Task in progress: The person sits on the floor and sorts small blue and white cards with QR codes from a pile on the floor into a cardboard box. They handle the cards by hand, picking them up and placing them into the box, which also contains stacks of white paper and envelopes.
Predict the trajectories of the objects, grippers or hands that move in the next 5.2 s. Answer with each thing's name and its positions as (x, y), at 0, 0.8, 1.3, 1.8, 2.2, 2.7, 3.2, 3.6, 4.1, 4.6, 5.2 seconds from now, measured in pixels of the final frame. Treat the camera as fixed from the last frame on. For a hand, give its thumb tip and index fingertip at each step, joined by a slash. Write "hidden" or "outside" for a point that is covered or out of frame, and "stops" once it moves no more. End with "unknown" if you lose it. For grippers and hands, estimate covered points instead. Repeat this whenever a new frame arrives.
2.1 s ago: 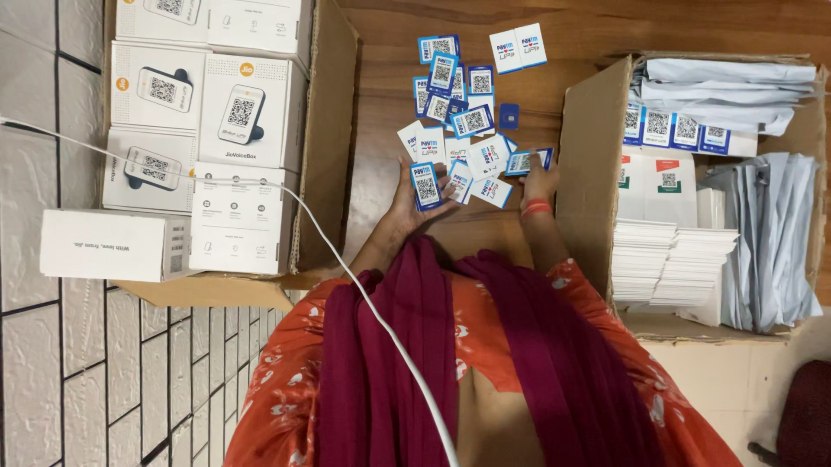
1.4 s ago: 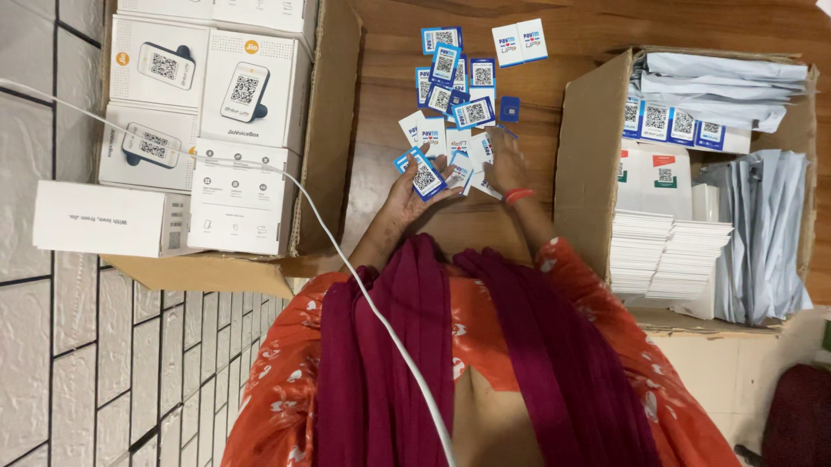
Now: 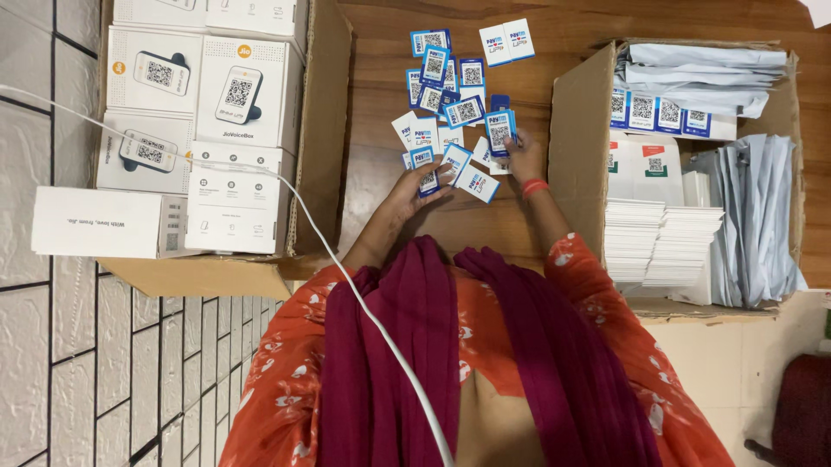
blue and white QR card: (490, 156) (497, 155) (483, 148) (484, 153) (498, 157) (431, 180) hidden hidden hidden hidden hidden
blue and white QR card: (478, 183) (478, 183) (478, 183) (478, 183) (478, 183) (478, 183) (475, 179) (493, 182) (432, 165) hidden hidden
left hand: (436, 162)/(443, 158) (432, 156)/(442, 163) (416, 141)/(447, 155) (422, 149)/(436, 158) (388, 144)/(439, 163) (387, 141)/(443, 152) (417, 147)/(442, 165) (398, 144)/(439, 159) (416, 140)/(450, 151) (396, 150)/(428, 166) (436, 156)/(451, 160)
right hand: (504, 138)/(503, 131) (512, 167)/(518, 136) (489, 156)/(491, 144) (473, 156)/(476, 141) (498, 161)/(511, 160) (431, 217)/(432, 177) (465, 176)/(484, 149) (489, 191)/(504, 179) (428, 202)/(428, 174) (451, 173)/(479, 148) (467, 170)/(467, 168)

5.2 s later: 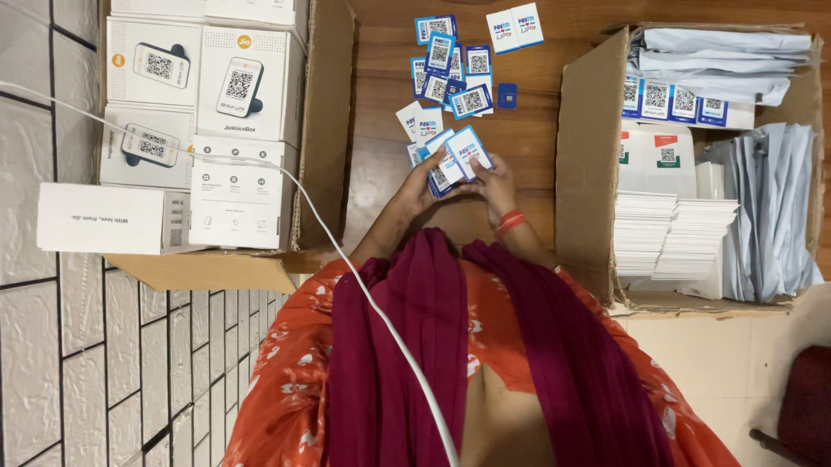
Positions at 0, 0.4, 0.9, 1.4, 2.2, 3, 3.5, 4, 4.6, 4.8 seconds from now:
stack of blue QR cards: (434, 170) (437, 168) (437, 168) (427, 162) (415, 174) (384, 175) (388, 153) (407, 137) (434, 141) (441, 146)
blue and white QR card: (467, 152) (460, 145) (478, 144) (429, 160) hidden hidden hidden hidden hidden hidden
white Paytm cards: (421, 122) (421, 122) (421, 122) (421, 122) (421, 122) (412, 118) (423, 119) (427, 140) (453, 174) (505, 158)
left hand: (441, 146)/(456, 151) (406, 139)/(449, 147) (438, 151)/(456, 157) (399, 131)/(447, 148) (384, 134)/(430, 158) (392, 166)/(400, 162) (397, 133)/(404, 134) (394, 116)/(430, 116) (410, 112)/(452, 112) (415, 114)/(455, 117)
right hand: (472, 161)/(472, 159) (480, 166)/(478, 156) (500, 146)/(490, 136) (426, 200)/(433, 184) (468, 147)/(474, 139) (412, 135)/(437, 121) (427, 132)/(436, 122) (431, 155)/(434, 145) (456, 182)/(460, 168) (492, 165)/(505, 155)

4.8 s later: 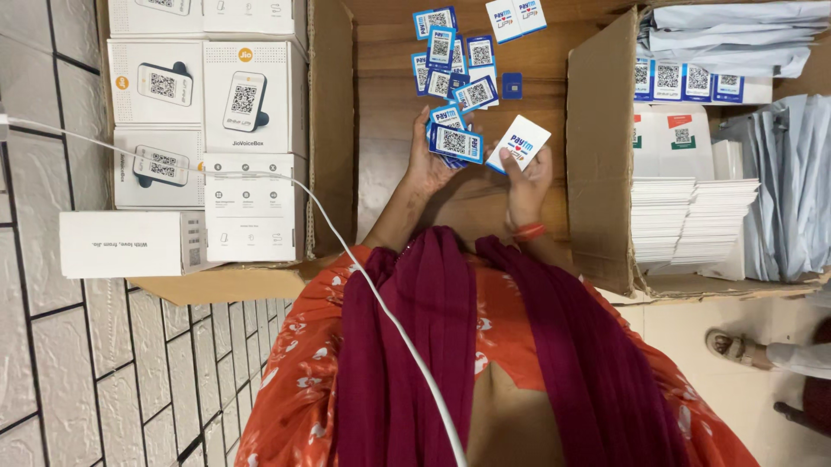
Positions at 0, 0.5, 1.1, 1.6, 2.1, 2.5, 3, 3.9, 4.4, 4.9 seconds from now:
stack of blue QR cards: (452, 137) (467, 142) (468, 138) (465, 146) (480, 144) (470, 145) (475, 166) (485, 177) (499, 169) (654, 89)
white Paytm cards: (518, 144) (522, 145) (516, 145) (477, 122) (503, 141) hidden hidden hidden hidden hidden
left hand: (423, 107)/(464, 107) (448, 117)/(475, 108) (444, 108)/(467, 97) (467, 130)/(471, 121) (485, 142)/(474, 110) (444, 117)/(479, 126) (467, 126)/(495, 145) (491, 128)/(496, 136) (490, 124)/(510, 144) (497, 139)/(505, 146)
right hand: (506, 153)/(517, 142) (524, 156)/(531, 150) (502, 162)/(532, 133) (501, 134)/(507, 105) (501, 159)/(499, 154) (524, 127)/(529, 116) (475, 206)/(481, 121) (487, 195)/(491, 145) (522, 178)/(523, 159) (670, 103)/(670, 90)

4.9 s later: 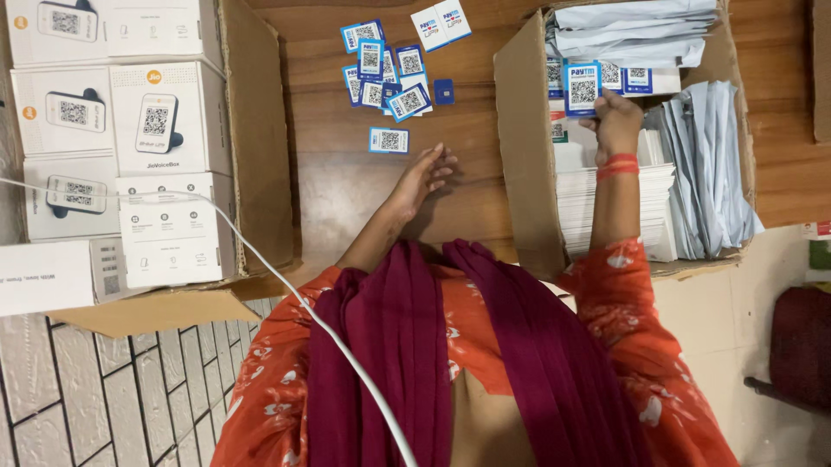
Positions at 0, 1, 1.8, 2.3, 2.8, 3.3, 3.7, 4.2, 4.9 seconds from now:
stack of blue QR cards: (583, 88) (563, 73) stops
pair of white Paytm cards: (440, 25) (440, 25) (440, 25) (440, 25) (443, 11) (415, 21) (407, 28) (403, 90) (396, 156)
blue and white QR card: (362, 35) (362, 35) (362, 35) (362, 35) (365, 14) (383, 41) (370, 79) (361, 114) hidden
small dark blue square card: (444, 92) (444, 92) (440, 78) (453, 100) (461, 115) stops
blue and white QR card: (409, 101) (409, 101) (409, 101) (411, 121) (423, 138) (423, 138) (423, 138) (423, 138) (406, 134)
blue and white QR card: (370, 58) (370, 58) (370, 58) (377, 62) (386, 92) stops
left hand: (436, 146)/(447, 152) (431, 162)/(437, 163) (378, 89)/(342, 69) (379, 78)/(343, 50) (368, 28)/outside (375, 43)/(371, 38) (369, 84)/(361, 77) (353, 102)/(372, 86) (380, 128)/(412, 125)
right hand: (597, 101)/(596, 88) (557, 100)/(582, 78) (433, 95)/(446, 75) (402, 90)/(438, 54) (434, 26)/outside (413, 38)/(437, 21) (399, 53)/(421, 34) (406, 100)/(401, 84) (392, 189)/(393, 174)

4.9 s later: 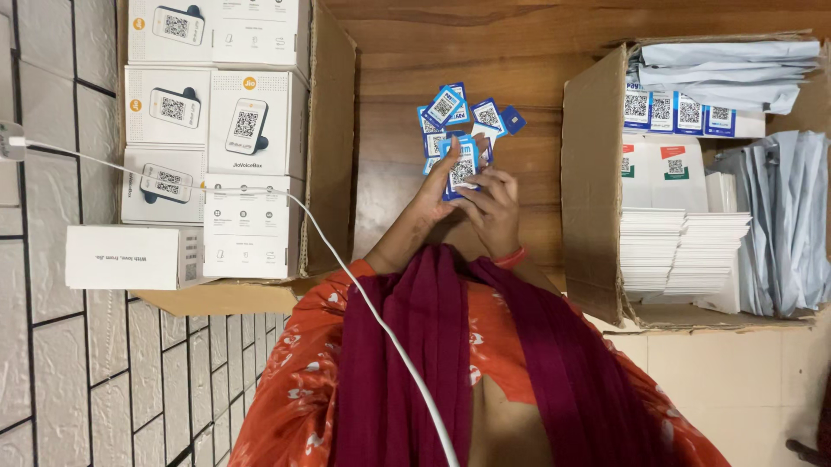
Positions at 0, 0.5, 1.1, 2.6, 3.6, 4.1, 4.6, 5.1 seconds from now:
stack of blue QR cards: (460, 167) (406, 183) (433, 179) (456, 174) (465, 179) (434, 172) (427, 187) (446, 190)
small dark blue square card: hidden hidden (492, 149) hidden hidden (498, 146) (510, 83) (510, 83)
blue and white QR card: (457, 141) (446, 137) (507, 176) (457, 165) hidden hidden hidden hidden
blue and white QR card: (488, 117) (488, 117) (488, 117) (488, 117) (488, 117) (487, 134) (487, 148) (445, 189)
left hand: (449, 137)/(479, 137) (394, 156)/(412, 161) (450, 170)/(452, 168) (437, 151)/(473, 153) (465, 162)/(484, 157) (427, 153)/(444, 153) (415, 157)/(444, 173) (419, 153)/(467, 178)
right hand: (456, 199)/(460, 185) (445, 144)/(463, 114) (508, 171)/(507, 171) (476, 207)/(461, 196) (492, 181)/(490, 176) (512, 142)/(510, 142) (486, 173)/(504, 156) (459, 166)/(455, 158)

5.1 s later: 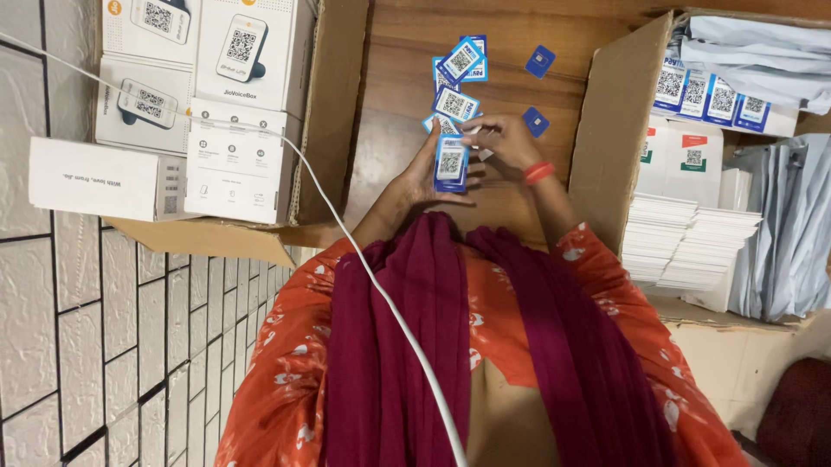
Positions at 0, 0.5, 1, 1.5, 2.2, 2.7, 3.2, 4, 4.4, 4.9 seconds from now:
stack of blue QR cards: (452, 163) (417, 166) (449, 178) (396, 167) (430, 164) (399, 166) (413, 164) (428, 173) (430, 167) (408, 157)
blue and white QR card: (461, 61) (461, 61) (461, 61) (461, 61) (461, 61) (452, 62) (472, 93) (442, 139) (430, 164) hidden
blue and white QR card: (483, 152) (481, 144) (448, 179) hidden hidden hidden hidden hidden hidden hidden
blue and white QR card: (456, 104) (456, 104) (456, 104) (450, 106) (431, 160) hidden hidden hidden hidden hidden
blue and white QR card: hidden hidden hidden (433, 84) (433, 84) (433, 84) (433, 84) (433, 84) (445, 95) (455, 102)
left hand: (430, 120)/(475, 154) (405, 131)/(435, 157) (435, 146)/(469, 168) (403, 147)/(411, 154) (407, 137)/(446, 155) (411, 166)/(417, 165) (427, 166)/(434, 163) (400, 132)/(448, 154) (420, 138)/(455, 154) (415, 156)/(430, 147)
right hand: (469, 140)/(466, 131) (478, 162)/(487, 157) (468, 160)/(451, 158) (455, 124)/(470, 95) (436, 136)/(432, 122) (454, 81)/(464, 30) (476, 108)/(488, 81) (443, 131)/(437, 115) (416, 109)/(409, 97) (462, 104)/(467, 87)

